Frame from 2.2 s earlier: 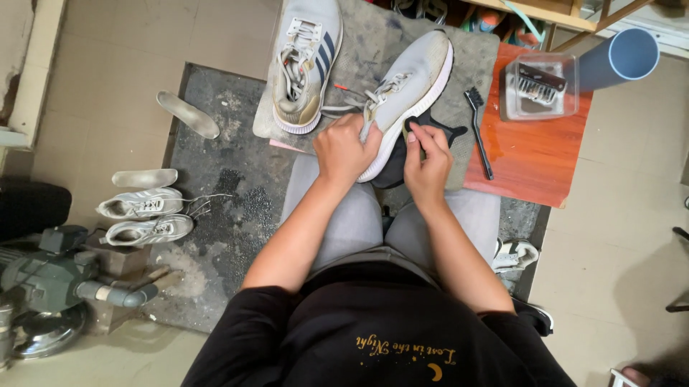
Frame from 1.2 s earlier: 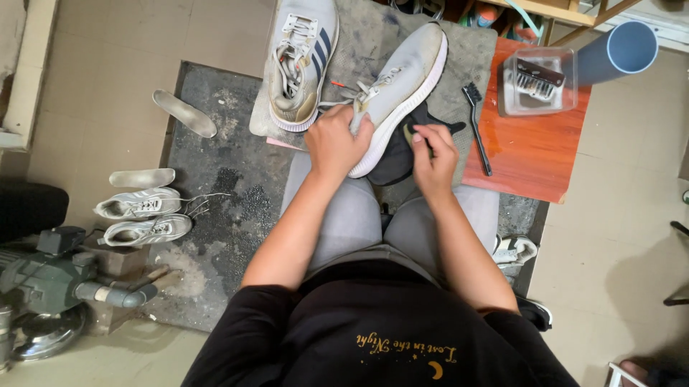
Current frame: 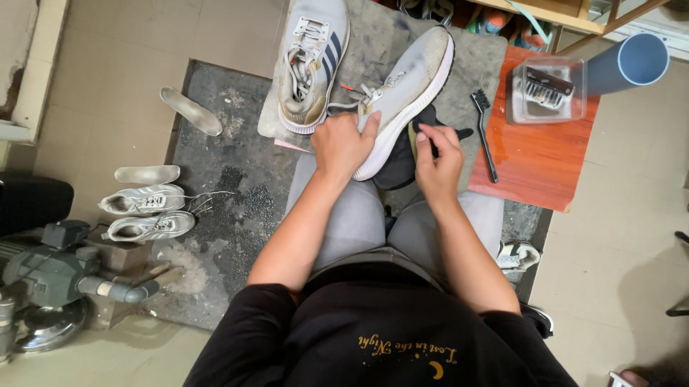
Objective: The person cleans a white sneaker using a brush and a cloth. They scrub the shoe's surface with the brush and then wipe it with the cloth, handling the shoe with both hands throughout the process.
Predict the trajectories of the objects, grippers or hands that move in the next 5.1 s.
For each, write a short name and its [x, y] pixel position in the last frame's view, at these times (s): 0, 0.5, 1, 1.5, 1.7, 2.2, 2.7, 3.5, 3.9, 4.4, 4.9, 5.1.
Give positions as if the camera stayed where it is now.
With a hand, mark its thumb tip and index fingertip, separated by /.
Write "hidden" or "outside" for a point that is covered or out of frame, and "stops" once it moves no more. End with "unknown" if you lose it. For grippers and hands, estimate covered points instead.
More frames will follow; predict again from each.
dark gray and green cloth: [405, 153] [403, 155] [403, 154] [416, 135] [403, 152] [403, 154] stops
left hand: [375, 119]/[355, 136] [382, 121]/[360, 135] [378, 117]/[356, 134] [374, 115]/[353, 133] [372, 112]/[352, 130] stops
right hand: [423, 134]/[419, 126] [419, 132]/[415, 127] [415, 132]/[412, 124] [395, 154]/[381, 147] [412, 132]/[399, 123] [405, 139]/[395, 132] [413, 137]/[400, 129] [417, 138]/[397, 129] [409, 139]/[394, 131] [408, 139]/[392, 130] [406, 140]/[392, 131] [406, 152]/[389, 146]

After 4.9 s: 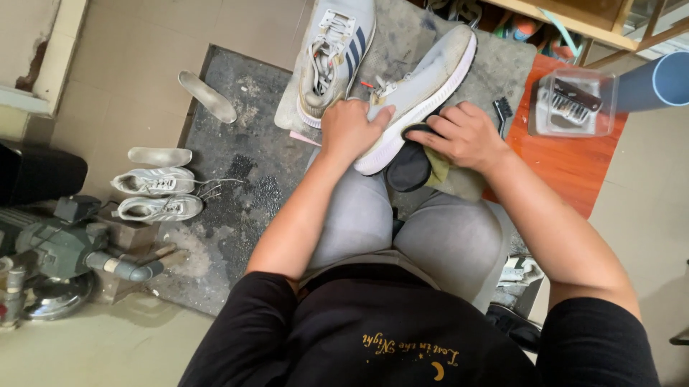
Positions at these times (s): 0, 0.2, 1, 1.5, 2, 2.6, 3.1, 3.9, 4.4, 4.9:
dark gray and green cloth: [420, 159] [419, 160] [418, 160] [416, 159] [416, 161] [416, 160] [413, 160] [437, 153] [570, 135] [565, 114]
right hand: [426, 142]/[412, 133] [425, 155]/[407, 147] [417, 161]/[402, 152] [412, 153]/[399, 144] [405, 150]/[397, 143] [411, 155]/[396, 148] [408, 157]/[395, 148] [466, 135]/[476, 106] [660, 94]/[656, 85] outside

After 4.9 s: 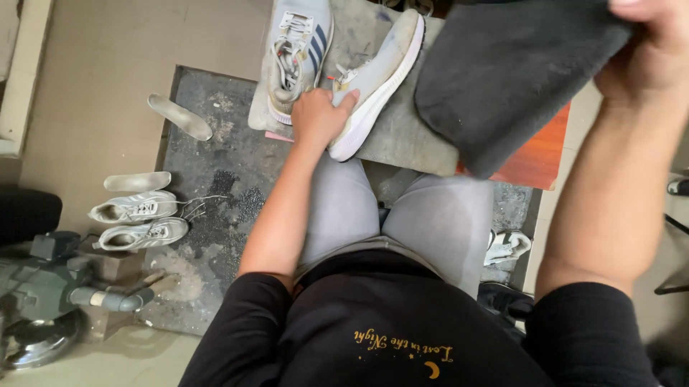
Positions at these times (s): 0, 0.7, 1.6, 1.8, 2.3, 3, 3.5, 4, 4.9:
dark gray and green cloth: [511, 75] [396, 129] [416, 125] [415, 124] [403, 131] stops
left hand: [356, 93]/[331, 119] [354, 95]/[333, 115] [356, 89]/[345, 60] [359, 88]/[343, 62] [355, 83]/[344, 63] [353, 83]/[346, 79] stops
right hand: [622, 6]/outside [383, 136]/[389, 140] [376, 129]/[366, 117] [368, 131]/[357, 125] [366, 117]/[360, 123] [360, 132]/[351, 128] [354, 124]/[349, 121] [350, 149]/[343, 142] [354, 146]/[348, 142]

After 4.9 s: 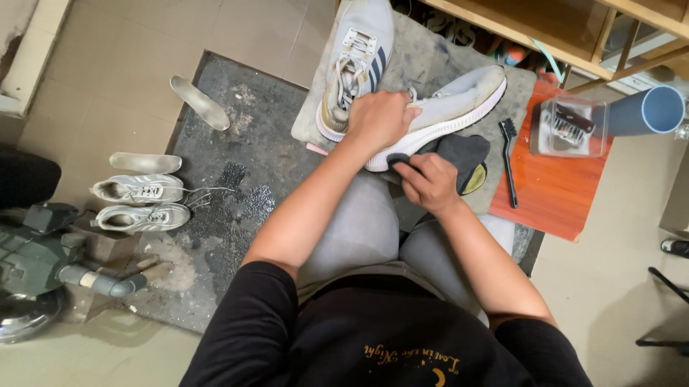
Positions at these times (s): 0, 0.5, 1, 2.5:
right hand: [404, 172]/[397, 167] [407, 160]/[403, 152] [408, 183]/[398, 174] [400, 169]/[391, 166]

